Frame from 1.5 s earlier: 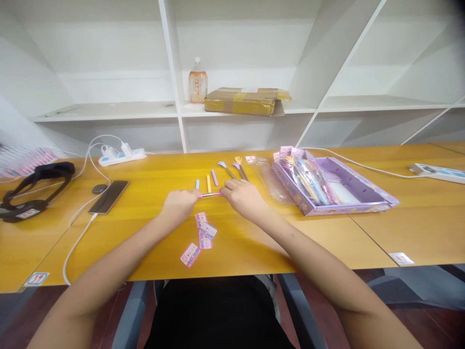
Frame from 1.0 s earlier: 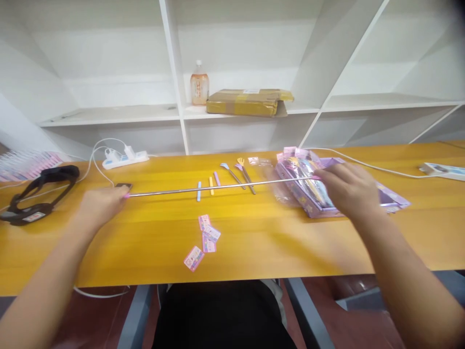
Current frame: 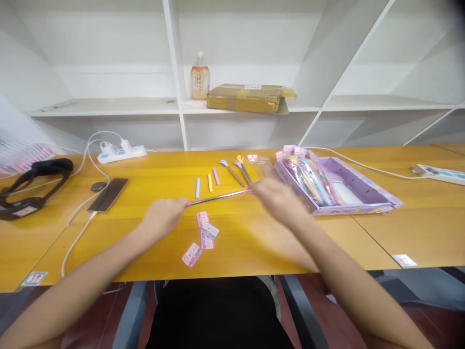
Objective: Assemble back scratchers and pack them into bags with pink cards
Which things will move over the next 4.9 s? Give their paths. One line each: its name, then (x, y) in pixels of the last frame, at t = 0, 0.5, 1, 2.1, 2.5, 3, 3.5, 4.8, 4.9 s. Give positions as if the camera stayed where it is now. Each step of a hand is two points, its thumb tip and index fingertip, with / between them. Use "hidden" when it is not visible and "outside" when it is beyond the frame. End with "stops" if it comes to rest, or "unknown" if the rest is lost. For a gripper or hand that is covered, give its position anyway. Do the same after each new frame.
pink telescopic back scratcher: (218, 197) (210, 196) (208, 199) (210, 194) (214, 198) (231, 197) (227, 214) (192, 194) (186, 195)
clear plastic bag: (266, 170) (266, 170) (265, 171) (176, 186) (190, 184) (157, 181) (163, 182) (176, 185) (180, 189)
left hand: (178, 206)/(177, 209) (200, 206)/(198, 203) (201, 205)/(200, 207) (213, 214)/(214, 206) (214, 211)/(215, 217) (189, 185)/(194, 191) (191, 186)/(193, 190) (202, 199)/(204, 199) (212, 209)/(213, 207)
right hand: (256, 193)/(249, 195) (227, 196)/(229, 194) (265, 183)/(273, 178) (213, 214)/(211, 213) (215, 202)/(213, 199) (229, 193)/(222, 197) (222, 208)/(215, 216) (219, 215)/(218, 203) (212, 219)/(213, 206)

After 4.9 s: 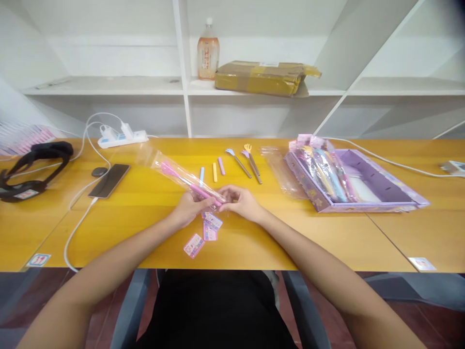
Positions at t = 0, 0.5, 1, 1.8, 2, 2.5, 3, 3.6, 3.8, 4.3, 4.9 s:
pink telescopic back scratcher: (189, 183) (194, 178) (204, 177) (203, 181) (202, 177) (210, 184) (221, 233) (213, 266) stops
clear plastic bag: (182, 177) (193, 177) (202, 172) (201, 179) (200, 173) (208, 177) (219, 227) (212, 264) stops
pink label card: (214, 221) (214, 221) (214, 221) (214, 221) (214, 221) (214, 221) (213, 219) (212, 218) (211, 218) (210, 211) (204, 208)
left hand: (217, 199)/(218, 198) (209, 189)/(209, 195) (213, 198)/(223, 198) (217, 205)/(218, 203) (218, 206)/(218, 205) (219, 212)/(222, 200) (203, 184)/(203, 186) (212, 209)/(213, 202) (210, 204)/(214, 203) (208, 198)/(212, 194) (210, 196)/(208, 194)
right hand: (216, 210)/(218, 196) (224, 210)/(216, 198) (218, 208)/(223, 208) (225, 207)/(227, 211) (224, 201)/(230, 208) (219, 206)/(227, 213) (241, 263)/(236, 264) (220, 219)/(225, 215) (218, 228)/(215, 214) (222, 220)/(224, 217) (230, 206)/(230, 201)

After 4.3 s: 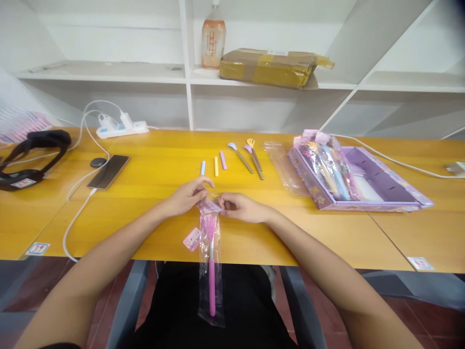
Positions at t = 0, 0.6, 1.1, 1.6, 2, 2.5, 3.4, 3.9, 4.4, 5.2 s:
pink telescopic back scratcher: (211, 259) (210, 258) (217, 256) (216, 258) (216, 258) (215, 259) (216, 259) (215, 260) (217, 254) (267, 155)
clear plastic bag: (211, 257) (209, 256) (215, 253) (215, 256) (214, 256) (214, 257) (214, 257) (215, 258) (216, 251) (261, 149)
pink label card: (210, 206) (204, 202) (220, 189) (219, 195) (219, 202) (218, 203) (217, 206) (216, 204) (219, 200) (235, 121)
left hand: (208, 192)/(212, 188) (210, 190)/(208, 189) (216, 200)/(218, 191) (215, 202)/(216, 190) (216, 202)/(216, 191) (218, 200)/(219, 193) (221, 215)/(222, 202) (219, 209)/(221, 200) (219, 220)/(224, 203) (205, 181)/(203, 175)
right hand: (222, 214)/(224, 212) (230, 200)/(231, 196) (230, 191)/(223, 185) (227, 193)/(220, 190) (228, 195)/(220, 197) (224, 197)/(219, 192) (225, 201)/(220, 202) (219, 206)/(216, 199) (221, 202)/(217, 192) (268, 161)/(267, 150)

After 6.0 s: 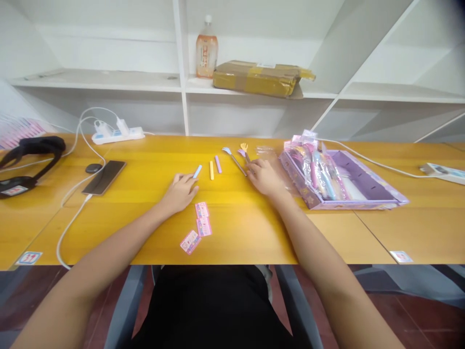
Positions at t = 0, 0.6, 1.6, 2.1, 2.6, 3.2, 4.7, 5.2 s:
light blue handle grip: (197, 173) (192, 186) (210, 191) (210, 192) (211, 196) (205, 185) (187, 185) (190, 189)
blue-claw telescopic back scratcher: (235, 161) (234, 169) (246, 181) (244, 183) (246, 184) (240, 172) (222, 179) (221, 185)
left hand: (197, 187)/(199, 181) (191, 193)/(191, 190) (205, 195)/(208, 195) (207, 195)/(210, 194) (209, 199)/(212, 198) (202, 185)/(204, 191) (188, 180)/(188, 184) (191, 183)/(190, 189)
right hand: (249, 171)/(245, 167) (241, 177)/(238, 173) (242, 171)/(239, 182) (239, 174)/(235, 183) (238, 179)/(234, 184) (242, 171)/(233, 164) (243, 180)/(240, 182) (235, 187)/(230, 188)

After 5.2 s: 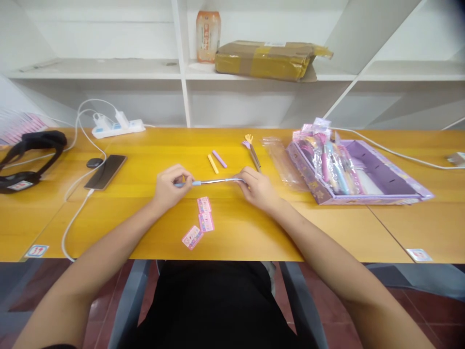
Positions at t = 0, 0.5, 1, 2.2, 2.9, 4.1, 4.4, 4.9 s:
light blue handle grip: (190, 184) (192, 187) (196, 184) hidden (133, 180) (165, 176) (115, 183) (119, 183)
blue-claw telescopic back scratcher: (220, 180) (220, 184) (220, 181) (231, 184) (242, 173) (218, 175) (226, 181) (231, 181)
left hand: (190, 178)/(191, 183) (194, 182)/(194, 187) (202, 187)/(199, 184) unknown
right hand: (238, 181)/(232, 182) (234, 185)/(229, 186) (230, 184)/(228, 183) (354, 183)/(346, 179) (360, 170)/(349, 167) (287, 176)/(273, 175) (359, 176)/(343, 174) (349, 185)/(341, 178)

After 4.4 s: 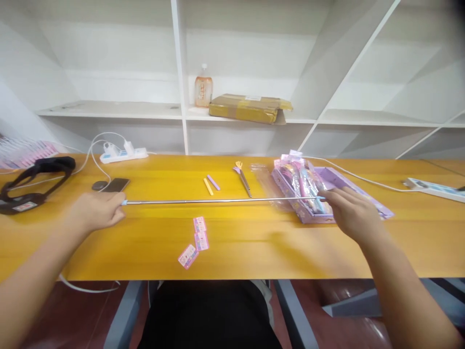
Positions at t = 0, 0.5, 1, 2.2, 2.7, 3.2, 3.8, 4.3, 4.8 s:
light blue handle grip: (124, 203) (127, 202) (169, 199) (195, 201) (132, 204) (138, 203) (198, 192) (190, 194) (192, 193)
blue-claw telescopic back scratcher: (222, 201) (226, 201) (224, 194) (212, 201) (225, 202) (230, 198) (215, 189) (204, 187) (201, 178)
clear plastic bag: (267, 184) (267, 184) (267, 184) (267, 184) (267, 184) (267, 184) (267, 184) (264, 176) (270, 190)
left hand: (117, 202)/(113, 206) (121, 204)/(118, 208) (166, 204)/(162, 203) (189, 201)/(189, 205) (127, 204)/(124, 211) (131, 205)/(129, 211) (194, 195)/(192, 198) (189, 196)/(190, 200) (193, 196)/(197, 195)
right hand: (330, 198)/(318, 196) (325, 205)/(318, 200) (281, 194)/(275, 194) (233, 203)/(230, 205) (322, 203)/(309, 201) (320, 199)/(315, 195) (225, 190)/(231, 192) (267, 183)/(271, 181) (269, 175)/(269, 173)

